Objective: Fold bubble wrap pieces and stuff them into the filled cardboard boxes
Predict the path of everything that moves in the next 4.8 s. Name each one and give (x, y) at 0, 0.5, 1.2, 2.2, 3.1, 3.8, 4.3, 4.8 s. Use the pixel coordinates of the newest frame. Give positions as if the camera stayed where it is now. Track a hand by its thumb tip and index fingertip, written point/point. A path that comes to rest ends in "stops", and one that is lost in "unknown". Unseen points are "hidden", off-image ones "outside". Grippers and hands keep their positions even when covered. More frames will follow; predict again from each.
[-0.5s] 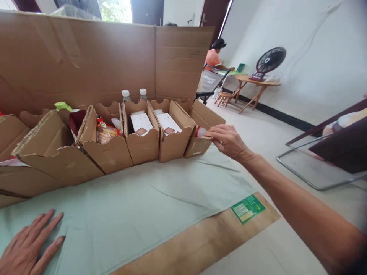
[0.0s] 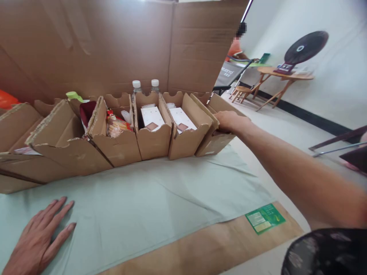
small bubble wrap sheet: (222, 126) (232, 118) (89, 249) (98, 240) (121, 222) stops
long bubble wrap strip: (171, 105) (171, 105) hidden hidden hidden hidden (182, 81) (117, 251)
left hand: (67, 225)/(71, 203) (66, 221)/(65, 201) (76, 252)/(88, 231) (94, 263)/(103, 251) (117, 222)/(123, 206) (116, 222)/(122, 206) (115, 221)/(119, 204) (80, 247)/(112, 219)
right hand: (211, 130)/(208, 126) (272, 105)/(254, 86) (107, 251)/(103, 225) (112, 221)/(109, 220) (169, 102)/(170, 98) unknown

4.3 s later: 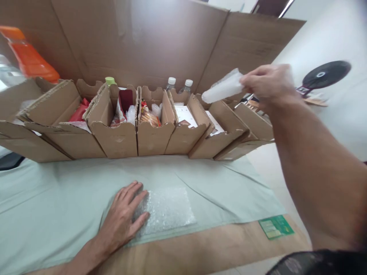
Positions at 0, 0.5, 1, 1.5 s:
long bubble wrap strip: (224, 87) (151, 256) outside (154, 230)
left hand: (142, 208)/(147, 193) (136, 223)/(146, 205) outside/(155, 240) (106, 233)/(113, 218)
right hand: (238, 81)/(236, 83) (181, 247)/(177, 247) (168, 257)/(161, 253) (206, 195)/(205, 190)

